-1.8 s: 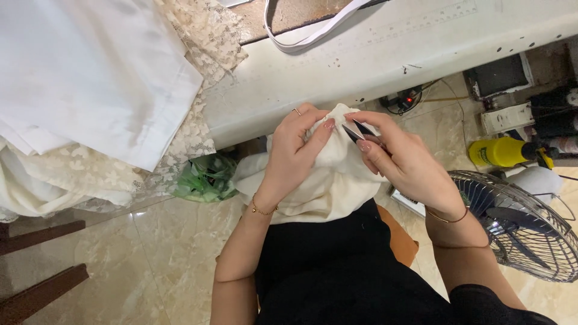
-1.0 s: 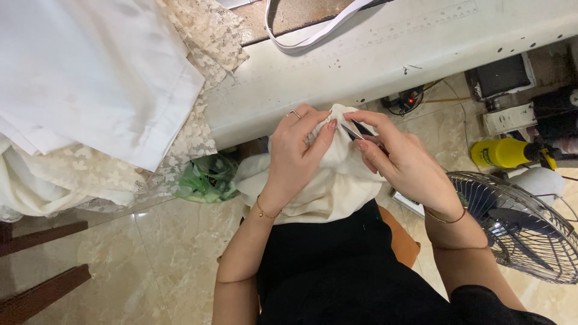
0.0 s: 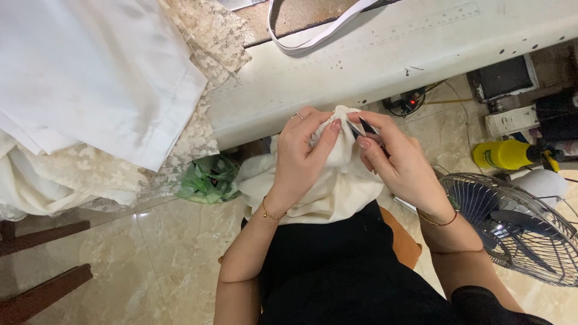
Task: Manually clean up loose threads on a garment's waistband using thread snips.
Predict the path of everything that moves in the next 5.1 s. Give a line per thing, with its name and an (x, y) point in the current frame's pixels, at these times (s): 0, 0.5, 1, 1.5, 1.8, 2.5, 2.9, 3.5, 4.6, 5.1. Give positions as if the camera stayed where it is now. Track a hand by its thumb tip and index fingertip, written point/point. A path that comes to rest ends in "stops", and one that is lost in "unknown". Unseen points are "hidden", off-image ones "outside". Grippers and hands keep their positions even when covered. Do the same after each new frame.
metal thread snips: (367, 133) (382, 133) (368, 137) (403, 108) (389, 132) (398, 124) (378, 122) (376, 121) (367, 132) (376, 122)
right hand: (361, 141)/(355, 114) (361, 130)/(360, 118) (355, 130)/(359, 120) (389, 111)/(379, 109) (356, 129)/(361, 117) (374, 115)/(385, 103) (360, 132)/(375, 113) (361, 130)/(371, 111) (362, 107)/(375, 107) (361, 135)/(368, 106)

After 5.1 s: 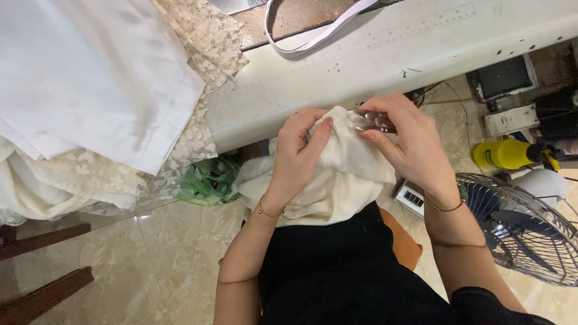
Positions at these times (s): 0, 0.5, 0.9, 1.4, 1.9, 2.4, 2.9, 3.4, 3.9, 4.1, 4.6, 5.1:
metal thread snips: (375, 122) (368, 123) (375, 123) (405, 91) (418, 86) (396, 98) (372, 152) (373, 149) (394, 123) (386, 132) (392, 135) (367, 125)
left hand: (329, 123)/(332, 121) (333, 124)/(334, 122) (341, 136)/(343, 126) (340, 135)/(342, 130) (337, 138)/(341, 128) (344, 137)/(346, 129) (340, 136)/(341, 127) (343, 140)/(344, 130) (340, 137)/(341, 129) (343, 138)/(345, 128) (338, 125)/(343, 127) (335, 124)/(343, 128)
right hand: (360, 135)/(367, 106) (358, 132)/(365, 116) (348, 131)/(344, 114) (375, 100)/(379, 107) (390, 95)/(395, 101) (368, 103)/(375, 108) (352, 128)/(354, 120) (353, 128)/(358, 121) (365, 126)/(367, 109) (351, 135)/(355, 122) (369, 112)/(382, 108) (356, 141)/(367, 115)

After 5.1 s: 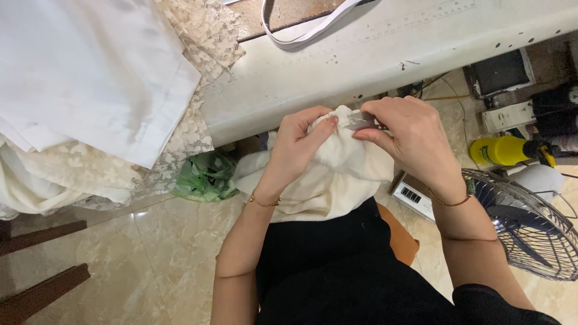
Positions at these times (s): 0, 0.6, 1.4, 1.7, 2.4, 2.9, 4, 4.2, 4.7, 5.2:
cream garment with elastic waistband: (327, 173) (328, 173) (328, 172) (328, 171) (332, 172) (338, 173) (336, 171) (334, 171) stops
metal thread snips: (367, 122) (388, 103) (417, 90) (424, 91) (425, 93) (421, 93) (411, 94) (409, 99) (403, 109) (377, 115)
left hand: (334, 120)/(343, 125) (333, 127)/(340, 123) (321, 125)/(326, 136) (323, 125)/(326, 133) (344, 133)/(342, 128) (338, 137)/(344, 124) (328, 128)/(331, 114) (329, 126)/(330, 111) (330, 129)/(330, 111) (335, 128)/(332, 108)
right hand: (355, 138)/(366, 112) (382, 114)/(366, 99) (390, 91)/(395, 104) (390, 92)/(400, 104) (391, 93)/(400, 106) (393, 92)/(396, 105) (388, 98)/(386, 101) (381, 113)/(384, 104) (373, 109)/(380, 107) (347, 130)/(353, 105)

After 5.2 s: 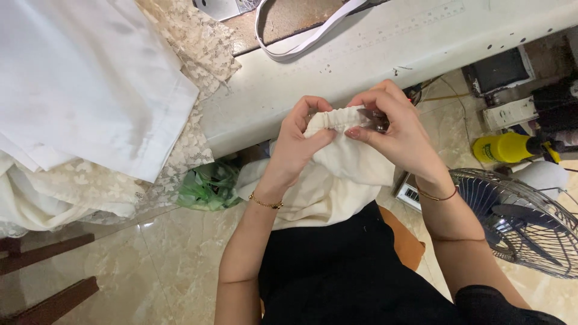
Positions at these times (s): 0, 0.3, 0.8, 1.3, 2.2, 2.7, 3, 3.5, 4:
cream garment with elastic waistband: (331, 175) (328, 169) (328, 169) (330, 174) (349, 186) stops
metal thread snips: (375, 119) (380, 110) (382, 108) (385, 109) (388, 138) (401, 134) (389, 131) (398, 130) (412, 125)
left hand: (333, 133)/(330, 113) (326, 118)/(326, 106) (310, 107)/(316, 102) (310, 102)/(311, 110) (326, 137)/(336, 130) (300, 141)/(320, 137) (325, 141)/(328, 130) (314, 140)/(314, 135) (319, 141)/(323, 135)
right hand: (345, 135)/(350, 109) (350, 124)/(361, 103) (352, 121)/(358, 98) (357, 120)/(360, 101) (358, 143)/(363, 132) (367, 140)/(375, 125) (363, 139)/(368, 122) (371, 133)/(379, 121) (380, 128)/(393, 114)

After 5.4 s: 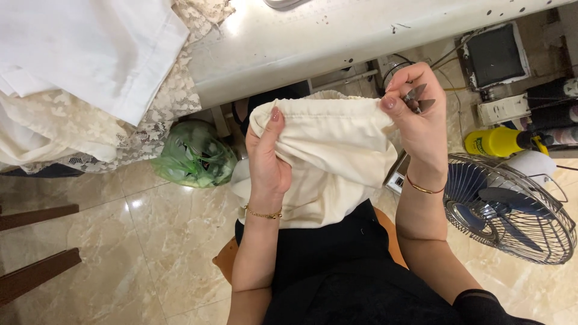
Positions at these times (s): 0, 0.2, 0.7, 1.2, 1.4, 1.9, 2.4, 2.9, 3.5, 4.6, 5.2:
cream garment with elastic waistband: (318, 164) (320, 165) (318, 165) (317, 165) (317, 164) (312, 165) (309, 166) (305, 172) stops
metal thread snips: (415, 99) (418, 101) (418, 101) (420, 100) (423, 99) (423, 96) (385, 95) (337, 138) (328, 136) (328, 131) (328, 131)
left hand: (274, 116)/(276, 110) (274, 116)/(277, 109) (274, 114)/(277, 108) (279, 114)/(282, 109) (281, 115)/(284, 111) (289, 117)/(289, 112) (307, 127)/(293, 111) (307, 126)/(292, 116) (290, 120)/(300, 111) (295, 121)/(303, 108) (296, 120)/(307, 113)
right hand: (384, 97)/(395, 88) (385, 96)/(400, 86) (386, 96)/(398, 88) (388, 94)/(399, 85) (391, 93)/(400, 86) (392, 91)/(401, 87) (362, 92)/(366, 87) (337, 144)/(321, 110) (321, 145)/(311, 107) stops

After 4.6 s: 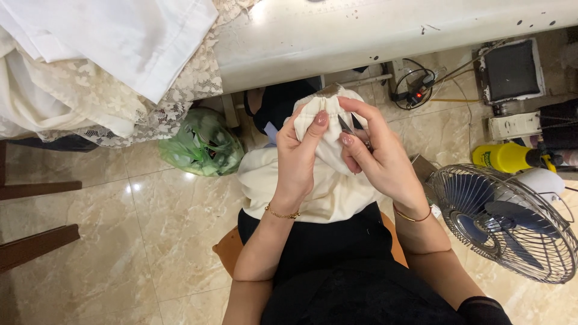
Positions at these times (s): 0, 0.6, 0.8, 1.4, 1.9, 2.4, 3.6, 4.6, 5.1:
cream garment with elastic waistband: (326, 168) (328, 168) (328, 167) (329, 167) (333, 168) (333, 168) (338, 170) stops
metal thread snips: (353, 129) (353, 129) (353, 128) (360, 129) (370, 131) (367, 131) (373, 123) (384, 124) (377, 128)
left hand: (320, 116)/(329, 104) (321, 115)/(332, 109) (321, 116)/(330, 108) (322, 115)/(334, 107) (331, 118)/(333, 111) (330, 120)/(335, 113) (338, 121)/(341, 115) (334, 120)/(342, 114) (343, 126)/(344, 119)
right hand: (345, 137)/(341, 102) (344, 139)/(341, 101) (344, 139)/(341, 101) (353, 138)/(356, 98) (347, 118)/(349, 113) (349, 123)/(354, 112) (350, 120)/(362, 115) (356, 120)/(361, 115) (356, 122)/(363, 117)

